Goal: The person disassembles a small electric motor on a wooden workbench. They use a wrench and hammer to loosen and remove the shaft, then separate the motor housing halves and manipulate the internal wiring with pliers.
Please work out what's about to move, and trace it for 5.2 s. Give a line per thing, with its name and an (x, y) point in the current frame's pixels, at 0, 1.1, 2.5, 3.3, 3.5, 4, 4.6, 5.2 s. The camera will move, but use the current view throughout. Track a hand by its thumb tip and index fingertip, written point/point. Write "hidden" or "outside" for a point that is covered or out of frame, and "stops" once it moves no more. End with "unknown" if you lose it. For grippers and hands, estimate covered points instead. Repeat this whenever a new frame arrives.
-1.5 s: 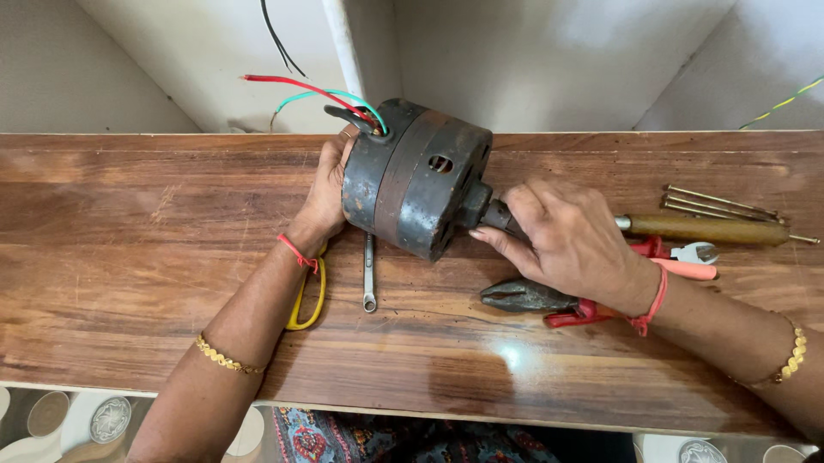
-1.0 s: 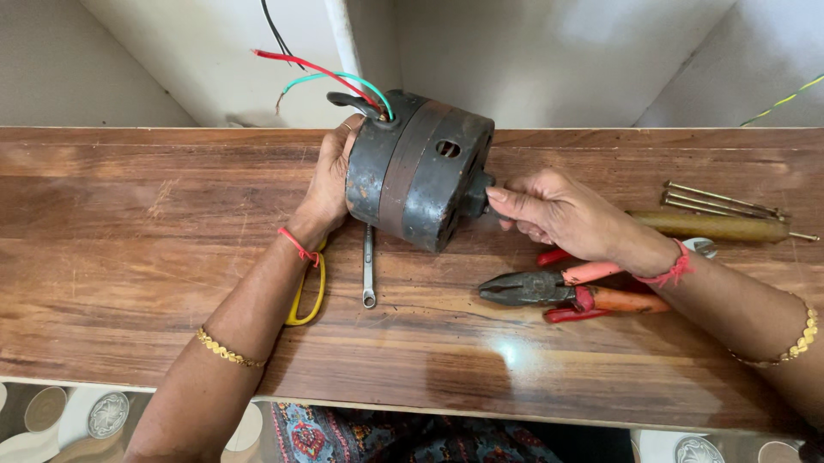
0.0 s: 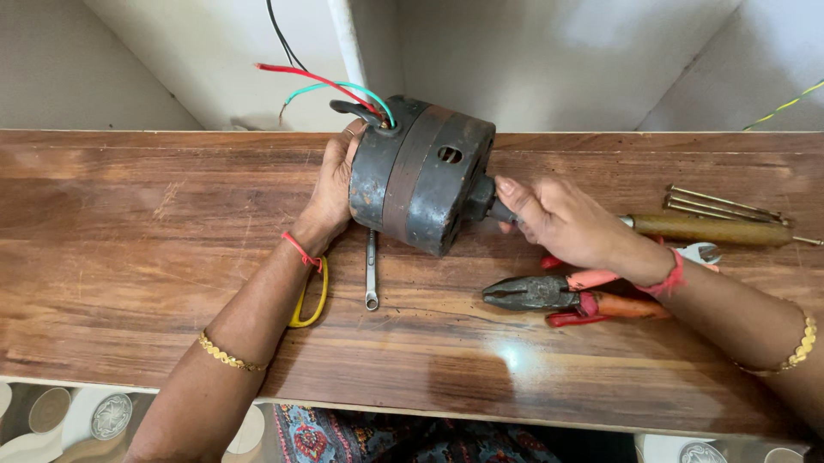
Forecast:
left hand: (359, 132)/(369, 123) (363, 127)/(383, 132) (361, 130)/(371, 123) (344, 125)/(357, 141) (459, 209)/(350, 119) (452, 221)/(354, 124) (448, 218)/(365, 111) (442, 220)/(367, 104)
right hand: (501, 186)/(517, 226) (506, 196)/(516, 248) (490, 221)/(514, 214) (491, 209)/(499, 211) (484, 218)/(504, 211) (488, 240)/(505, 220) (487, 235)/(512, 229) (477, 246)/(511, 238)

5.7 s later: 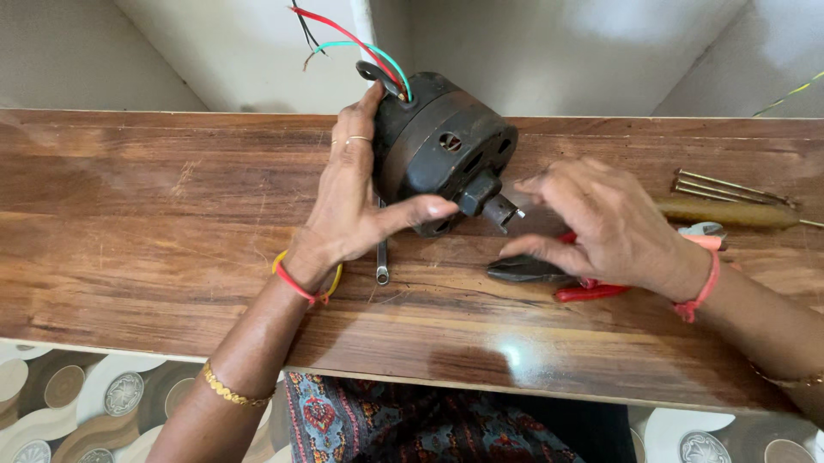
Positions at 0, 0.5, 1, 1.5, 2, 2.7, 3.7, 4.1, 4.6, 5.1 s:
silver ring wrench: (382, 255) (382, 255) (366, 230) (360, 333) (477, 164) (419, 220) (431, 257) stops
small hammer with wooden handle: (689, 211) (689, 211) (689, 211) (689, 211) (689, 211) (680, 207) (701, 162) (647, 146) (656, 130) (650, 142)
left hand: (443, 201)/(374, 83) (391, 249)/(359, 218) (340, 300)/(348, 276) (295, 299)/(241, 262) (444, 115)/(393, 93) (328, 227)/(297, 237) (458, 247)/(361, 70) (446, 206)/(389, 69) (448, 209)/(393, 73) (444, 207)/(389, 76)
right hand: (513, 252)/(533, 199) (561, 216)/(588, 191) (564, 214)/(585, 189) (561, 209)/(572, 188) (562, 210)/(575, 185) (567, 223)/(578, 190) (632, 184)/(658, 148) (570, 173)/(578, 158) (578, 164)/(580, 162) (576, 173)/(588, 136)

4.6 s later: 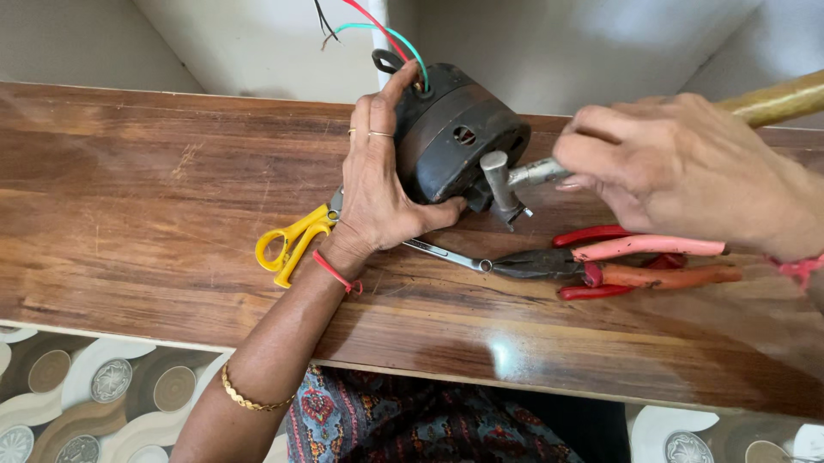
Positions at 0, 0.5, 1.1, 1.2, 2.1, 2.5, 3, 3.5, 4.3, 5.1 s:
dark grey electric motor with wires: (457, 139) (446, 142) (444, 153) (441, 156) (445, 152) (458, 147) (446, 145) (442, 147) (426, 142) (440, 131)
small hammer with wooden handle: (669, 134) (664, 146) (644, 203) (647, 208) (651, 202) (652, 194) (701, 167) (657, 205) (642, 186) (642, 186)
left hand: (455, 206)/(407, 67) (452, 205)/(403, 70) (441, 219)/(371, 104) (443, 219)/(371, 103) (446, 217)/(374, 104) (454, 209)/(391, 86) (445, 200)/(390, 70) (436, 198)/(388, 77) (386, 133)/(397, 88) (404, 136)/(397, 85)
right hand: (587, 166)/(590, 164) (587, 174)/(600, 138) (581, 205)/(591, 192) (571, 216)/(583, 205) (579, 217)/(589, 204) (581, 202)/(597, 178) (613, 169)/(626, 153) (588, 197)/(592, 181) (447, 190)/(447, 113) (472, 165)/(466, 114)

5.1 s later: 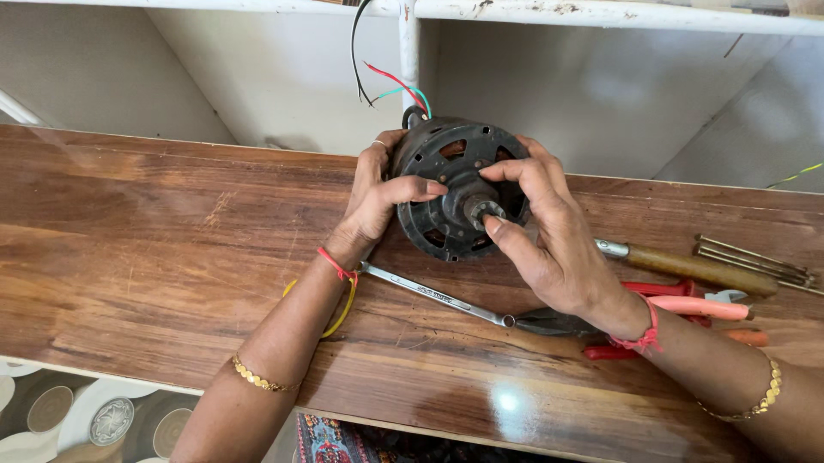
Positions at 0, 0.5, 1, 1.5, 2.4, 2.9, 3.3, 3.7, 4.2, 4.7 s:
dark grey electric motor with wires: (461, 188) (460, 189) (459, 197) (467, 205) (470, 205) (469, 205) (468, 205) (474, 224) stops
silver ring wrench: (434, 295) (434, 295) (434, 295) (434, 295) (434, 295) (434, 295) (434, 295) (447, 305) (468, 355) (301, 265)
left hand: (427, 192)/(420, 140) (424, 191)/(419, 140) (423, 197)/(416, 143) (418, 193)/(430, 167) (418, 181)/(439, 180) (426, 179)/(433, 162) (419, 175)/(405, 151) (425, 324)/(427, 292) (436, 341)/(452, 330) (356, 245)/(361, 231)
right hand: (493, 223)/(488, 176) (489, 222)/(487, 176) (466, 246)/(480, 182) (465, 239)/(489, 181) (513, 231)/(547, 151) (590, 262)/(601, 226) (583, 264)/(597, 231) (591, 264)/(603, 232) stops

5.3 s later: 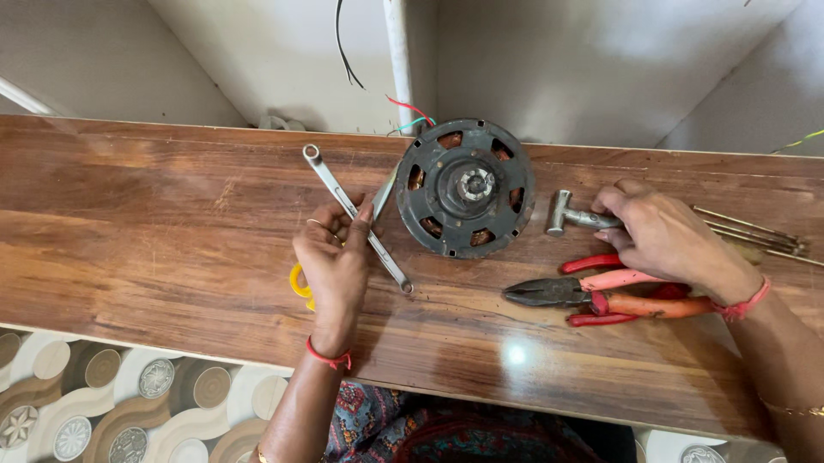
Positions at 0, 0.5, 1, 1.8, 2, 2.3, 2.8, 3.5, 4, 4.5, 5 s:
silver ring wrench: (357, 217) (299, 159) (441, 102) (504, 130) (501, 143) (504, 158) (511, 191) (499, 181) (514, 215) (367, 227) (320, 240)
small hammer with wooden handle: (654, 233) (683, 233) outside outside outside outside hidden hidden outside outside (678, 219)
left hand: (366, 208)/(361, 203) (325, 149)/(317, 145) (483, 109)/(474, 97) (504, 139)/(505, 134) (508, 149)/(509, 145) (512, 151)/(513, 152) (514, 163)/(517, 168) (499, 160)/(506, 157) (501, 162)/(513, 155) (431, 163)/(427, 173) (329, 217)/(322, 197)
right hand: (602, 236)/(605, 212) (619, 228)/(629, 212) (691, 121)/(717, 69) outside outside outside outside outside (798, 11)/outside (775, 44)/outside (607, 222)/(604, 195)

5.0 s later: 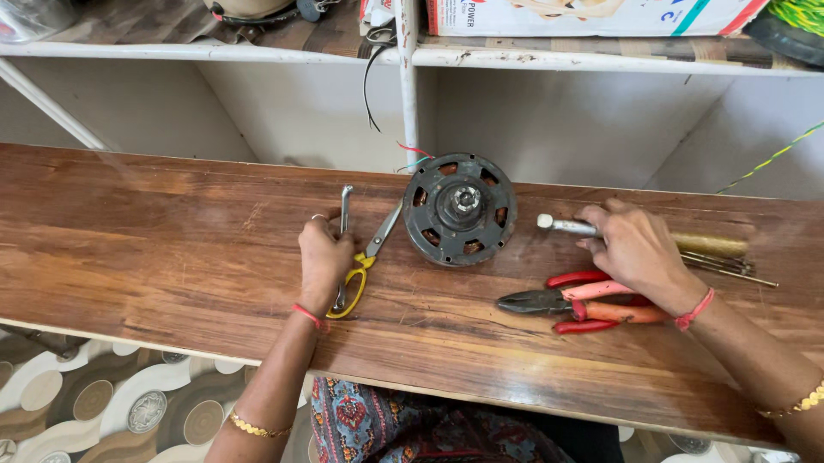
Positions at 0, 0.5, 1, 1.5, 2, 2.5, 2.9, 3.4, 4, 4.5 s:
dark grey electric motor with wires: (460, 210) (460, 210) (466, 208) (481, 246) (472, 261) (471, 253) (480, 230) (490, 232) stops
silver ring wrench: (342, 244) (370, 216) stops
small hammer with wooden handle: (644, 237) (637, 256) (637, 254) (637, 254) (637, 254) (637, 254) (637, 254) (626, 247) (628, 269) (608, 265)
left hand: (348, 231)/(342, 214) (365, 218)/(368, 204) (453, 176)/(461, 164) (476, 268)/(454, 132) (431, 289)/(461, 164) (488, 314)/(423, 212) (471, 278)/(453, 184) (501, 294)/(463, 200) (502, 280)/(450, 189) (505, 285)/(453, 191)
right hand: (589, 243)/(585, 221) (582, 249)/(586, 228) (463, 267)/(471, 158) (488, 313)/(532, 221) (471, 345)/(483, 282) (510, 267)/(516, 237) (525, 244)/(530, 221) (603, 260)/(613, 239) (591, 288)/(615, 266) (571, 268)/(598, 262)

